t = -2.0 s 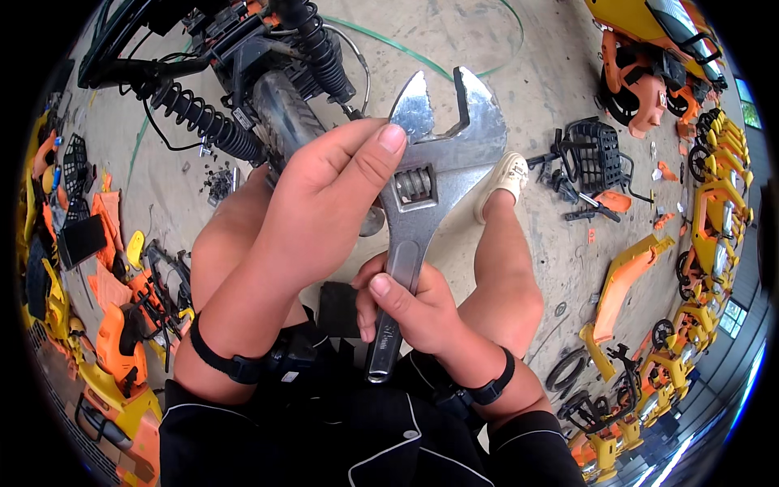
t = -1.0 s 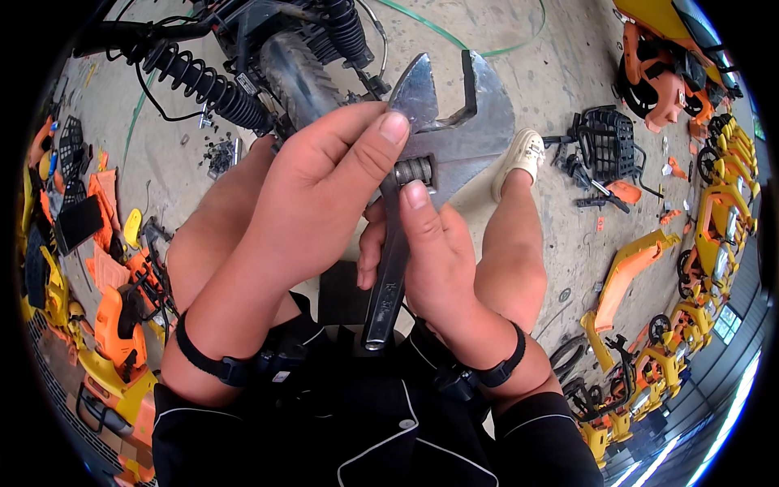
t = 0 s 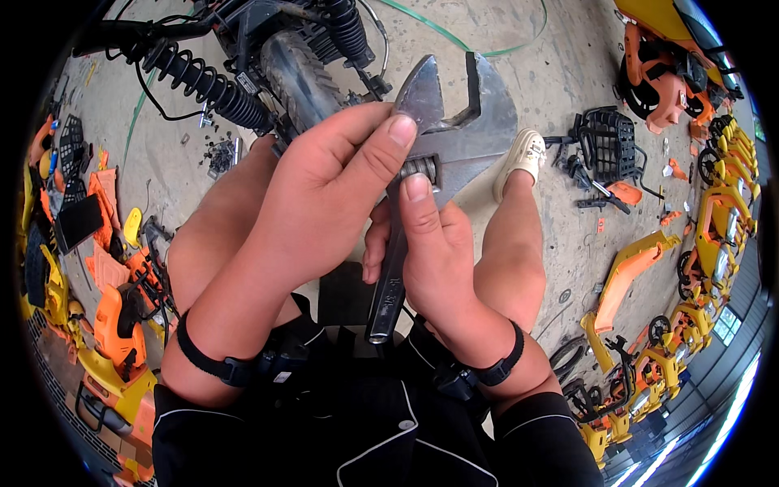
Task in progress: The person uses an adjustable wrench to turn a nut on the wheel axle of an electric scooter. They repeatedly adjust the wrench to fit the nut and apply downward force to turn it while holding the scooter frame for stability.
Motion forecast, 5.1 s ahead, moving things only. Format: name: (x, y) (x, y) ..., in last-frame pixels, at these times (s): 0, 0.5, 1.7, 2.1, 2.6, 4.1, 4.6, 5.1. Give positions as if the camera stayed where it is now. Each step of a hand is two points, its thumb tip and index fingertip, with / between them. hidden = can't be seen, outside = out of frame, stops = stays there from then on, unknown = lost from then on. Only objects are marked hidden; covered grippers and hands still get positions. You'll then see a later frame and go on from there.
silver adjustable wrench: (417, 191) (421, 186) (440, 165) (432, 129) (428, 145) (413, 138) stops
black stripped electric scooter frame with wheel: (250, 30) (250, 30) (250, 30) outside outside (293, 0) outside outside
left hand: (405, 121)/(423, 146) (408, 117)/(426, 136) (397, 77)/(394, 80) (338, 78)/(333, 55) (320, 73)/(326, 61) (321, 70)/(325, 64) (304, 34)/(305, 15) unknown
right hand: (413, 176)/(382, 215) (414, 168)/(385, 211) (417, 161)/(412, 176) (436, 145)/(436, 143) (421, 143)/(413, 139) (413, 139)/(404, 130) (446, 190)/(440, 192) (445, 185)/(442, 188)

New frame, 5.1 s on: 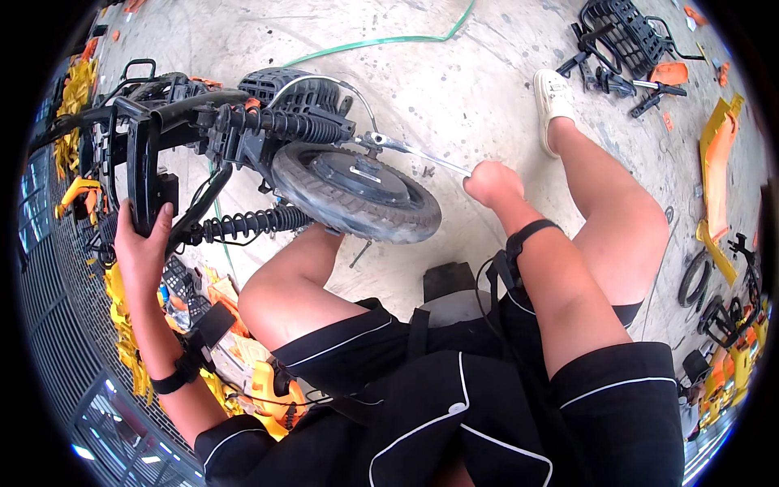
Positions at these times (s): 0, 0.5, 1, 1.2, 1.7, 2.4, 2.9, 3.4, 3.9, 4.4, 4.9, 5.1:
silver adjustable wrench: (426, 156) (423, 158) (426, 167) (425, 174) (415, 177) (421, 159) (418, 148) (406, 141) (454, 124) (321, 298) (301, 381) (306, 387)
black stripped electric scooter frame with wheel: (237, 146) (236, 143) (237, 137) (247, 144) (267, 157) (258, 145) (242, 145) (242, 146) (234, 156) (213, 178) (214, 191) (219, 186)
left hand: (165, 205)/(137, 200) (184, 216)/(160, 222) (182, 232)/(160, 231) (176, 242)/(155, 237) (151, 254)/(135, 256) (151, 223)/(135, 218) (165, 206)/(136, 208) (167, 198)/(132, 200) (168, 192)/(143, 192) (168, 190)/(150, 193) (171, 189)/(151, 185) (171, 185)/(149, 180)
right hand: (479, 182)/(482, 183) (467, 182)/(474, 184) (466, 186)/(476, 189) (462, 189)/(472, 192) (449, 178)/(456, 178) (452, 168)/(457, 169) (448, 160)/(453, 159) (411, 148)/(417, 148) (427, 114)/(434, 122) (286, 295)/(310, 279) (275, 382)/(301, 368) (283, 389)/(308, 374)

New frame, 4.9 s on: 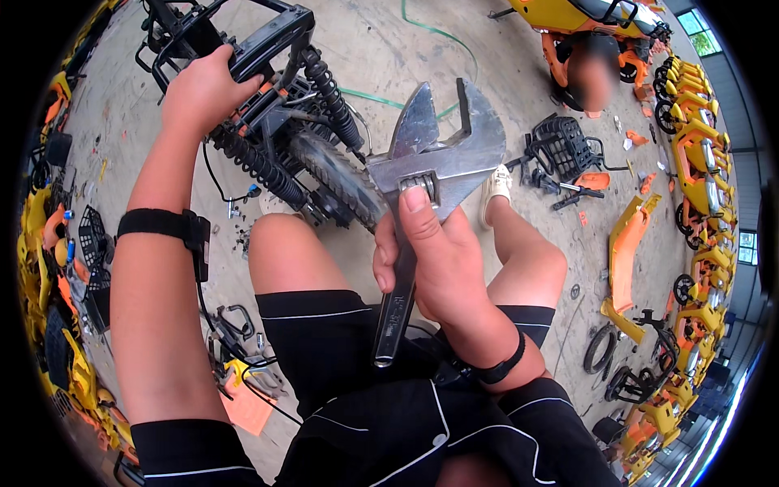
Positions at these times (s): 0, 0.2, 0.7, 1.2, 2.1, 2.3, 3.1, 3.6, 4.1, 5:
silver adjustable wrench: (414, 207) (418, 212) (418, 219) (415, 219) (411, 220) (414, 219) (421, 220) (422, 219) (420, 216) (438, 194)
black stripped electric scooter frame with wheel: (268, 116) (272, 116) (269, 119) (268, 119) (267, 120) (268, 120) (270, 117) (269, 117) (268, 118) (291, 113)
right hand: (414, 184)/(393, 215) (422, 190)/(400, 221) (425, 204)/(391, 219) (425, 206)/(389, 211) (421, 196)/(392, 227) (420, 187)/(389, 216) (423, 188)/(399, 213) (420, 185)/(399, 224) (418, 180)/(395, 210) (424, 187)/(424, 180)

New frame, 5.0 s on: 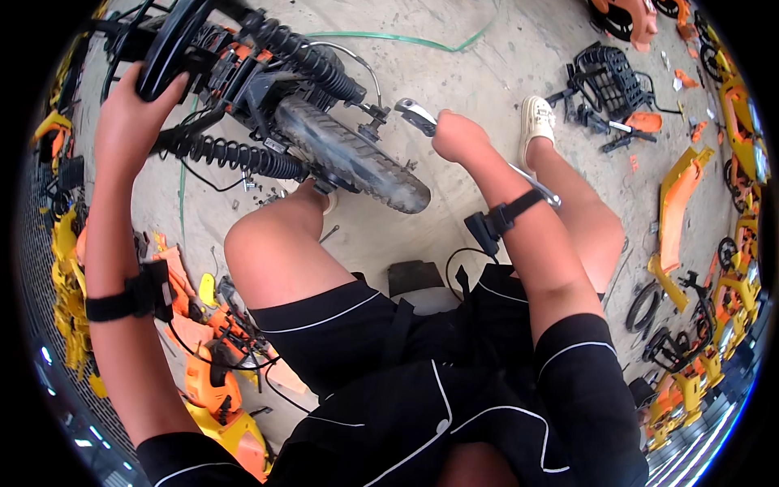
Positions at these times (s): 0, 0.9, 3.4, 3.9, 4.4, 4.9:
silver adjustable wrench: (463, 144) (444, 150) (425, 130) (438, 142) (437, 143) (416, 145)
black stripped electric scooter frame with wheel: (250, 91) (266, 82) hidden (256, 72) stops
metal axle nut: (381, 113) (384, 111) hidden (381, 109) (379, 113) (371, 126)
left hand: (182, 77)/(151, 78) (171, 83)/(132, 80) unknown
right hand: (444, 136)/(444, 127) (425, 139)/(420, 132) (467, 155)/(470, 155) (464, 166)/(460, 163) (423, 147)/(426, 147) (411, 144)/(416, 147)

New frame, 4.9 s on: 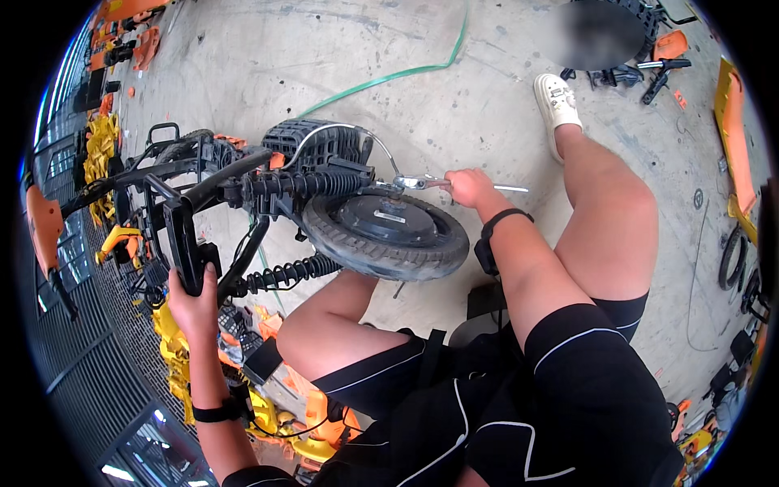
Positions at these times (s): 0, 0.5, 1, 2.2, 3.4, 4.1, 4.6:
silver adjustable wrench: (450, 185) (438, 184) (456, 181) (476, 177) (467, 191) (471, 187) (464, 187)

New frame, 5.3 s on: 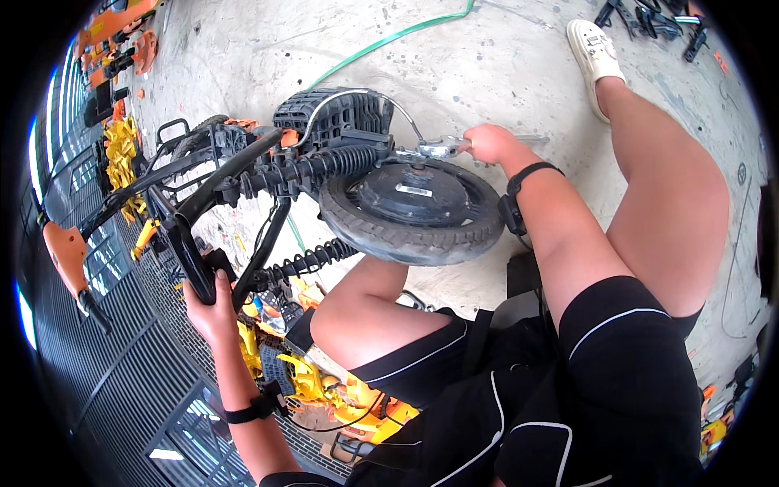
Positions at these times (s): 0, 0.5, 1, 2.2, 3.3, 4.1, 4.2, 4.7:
silver adjustable wrench: (469, 145) (529, 147) (502, 159) (505, 148) (465, 142) (512, 141) (514, 143) (507, 152)
black stripped electric scooter frame with wheel: (278, 183) (279, 192) (276, 214) (275, 208) (284, 184) (276, 209) stops
right hand: (466, 148)/(474, 149) (508, 154)/(513, 145) (482, 163)/(480, 158) (480, 155)/(478, 148) (458, 147)/(466, 146) (486, 147)/(485, 141) (487, 150)/(486, 142) (483, 152)/(480, 145)

